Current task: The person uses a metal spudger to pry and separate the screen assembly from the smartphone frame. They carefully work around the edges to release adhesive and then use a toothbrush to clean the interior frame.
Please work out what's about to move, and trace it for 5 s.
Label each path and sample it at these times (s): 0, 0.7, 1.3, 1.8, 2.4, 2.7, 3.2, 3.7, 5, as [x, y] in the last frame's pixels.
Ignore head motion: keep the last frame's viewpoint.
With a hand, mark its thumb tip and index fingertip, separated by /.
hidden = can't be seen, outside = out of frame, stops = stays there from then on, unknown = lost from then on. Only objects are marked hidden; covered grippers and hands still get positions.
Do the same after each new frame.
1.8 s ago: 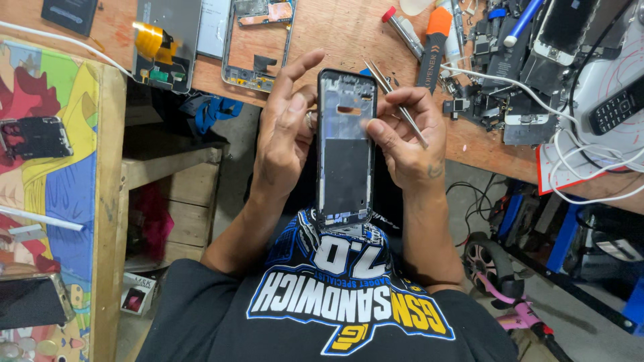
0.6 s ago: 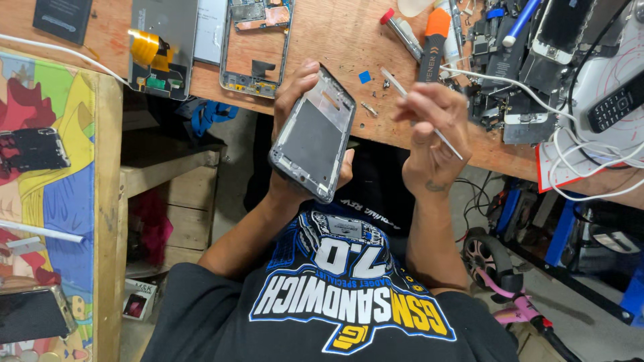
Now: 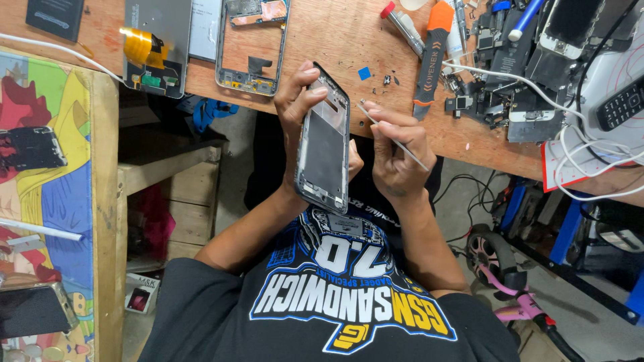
black smartphone frame: [324, 139] [335, 140] [309, 128] [310, 128] [297, 116] [289, 106] [293, 75] [294, 77] [291, 80]
metal tweezers used as a spudger: [392, 137] [383, 143] [379, 141] [383, 141] [376, 143] [370, 150] [360, 136] [363, 145] [363, 125]
left hand: [352, 139]/[320, 91] [367, 141]/[335, 95] [340, 129]/[310, 75] [338, 132]/[320, 78] [333, 127]/[325, 88] [324, 108]/[303, 57] [322, 98]/[320, 42] [321, 99]/[318, 40] [322, 99]/[318, 37]
right hand: [375, 127]/[385, 128] [365, 127]/[371, 129] [367, 125]/[366, 131] [364, 123]/[373, 127] [363, 128]/[367, 135] [359, 139]/[364, 140] [354, 129]/[357, 132] [356, 138]/[360, 140] [356, 114]/[357, 114]

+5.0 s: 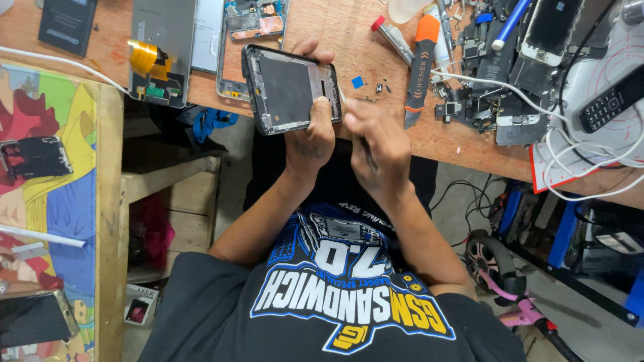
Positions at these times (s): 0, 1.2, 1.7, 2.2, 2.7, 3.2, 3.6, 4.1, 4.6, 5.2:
black smartphone frame: [290, 89] [297, 109] [299, 118] [305, 126] [311, 134] [303, 128] [308, 134] [319, 145] [310, 135] [294, 118]
metal tweezers used as a spudger: [358, 131] [370, 159] [367, 157] [369, 160] [360, 159] [374, 150] [372, 154] [362, 159] [363, 161] [359, 146]
left hand: [319, 107]/[314, 50] [324, 113]/[324, 62] [328, 112]/[326, 65] [333, 111]/[334, 68] [333, 113]/[328, 75] [331, 111]/[320, 72] [333, 113]/[323, 78] [336, 118]/[334, 90] [331, 110]/[320, 75] [317, 110]/[310, 59]
right hand: [352, 120]/[353, 120] [355, 148]/[362, 145] [354, 144]/[362, 144] [356, 146]/[364, 149] [351, 146]/[358, 145] [359, 137]/[371, 142] [356, 142]/[367, 143] [352, 147]/[358, 148] [351, 146]/[356, 146] [350, 142]/[352, 143]

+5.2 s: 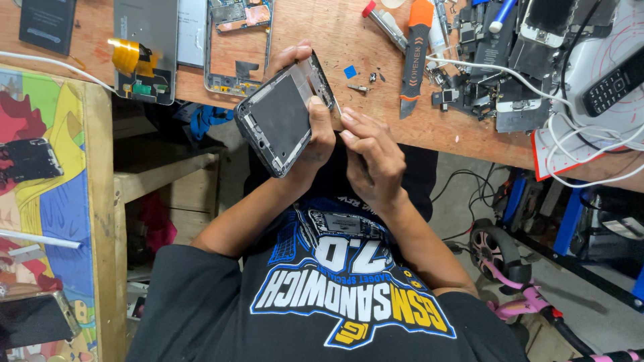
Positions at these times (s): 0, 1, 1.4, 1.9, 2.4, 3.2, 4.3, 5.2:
black smartphone frame: [285, 114] [285, 108] [293, 101] [295, 97] [302, 97] [264, 89] [263, 60] [272, 51]
metal tweezers used as a spudger: [353, 141] [411, 123] [385, 58] [395, 79] stops
blue and white toothbrush: [505, 11] [505, 11] [505, 11] [505, 11] outside [378, 147] [385, 139] [360, 153]
left hand: [309, 105]/[300, 51] [325, 104]/[303, 47] [339, 103]/[318, 43] [328, 101]/[312, 38] [334, 93]/[329, 45] [303, 79]/[299, 41] [250, 52]/[317, 52] [235, 34]/[322, 39]
right hand: [344, 137]/[347, 138] [382, 118]/[393, 110] [369, 89]/[392, 52] [496, 14]/[513, 13] outside [385, 177]/[394, 151] [394, 153]/[400, 143] [371, 168]/[379, 153]

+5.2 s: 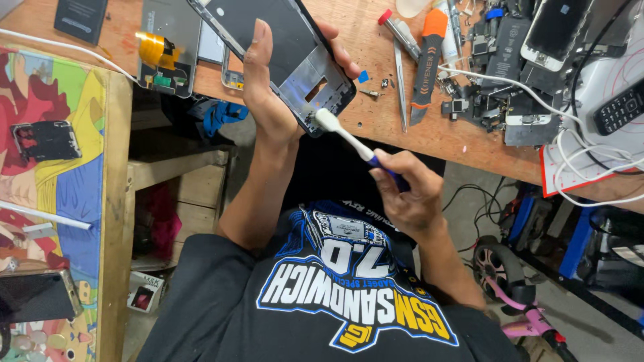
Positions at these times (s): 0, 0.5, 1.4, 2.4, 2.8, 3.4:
black smartphone frame: [284, 48] [296, 46] [326, 55] [329, 63] [362, 55] [298, 40]
blue and white toothbrush: [364, 152] [358, 166] [377, 160] [462, 107] [425, 94] [409, 107]
left hand: [249, 30]/[332, 39] [228, 33]/[334, 37] [255, 32]/[354, 39] [262, 36]/[360, 48] [269, 52]/[358, 41] [317, 94]/[309, 95]
right hand: [374, 169]/[383, 155] [367, 184]/[371, 169] [388, 180]/[393, 164] [417, 142]/[419, 133] [383, 121]/[382, 128] [417, 140]/[405, 120]

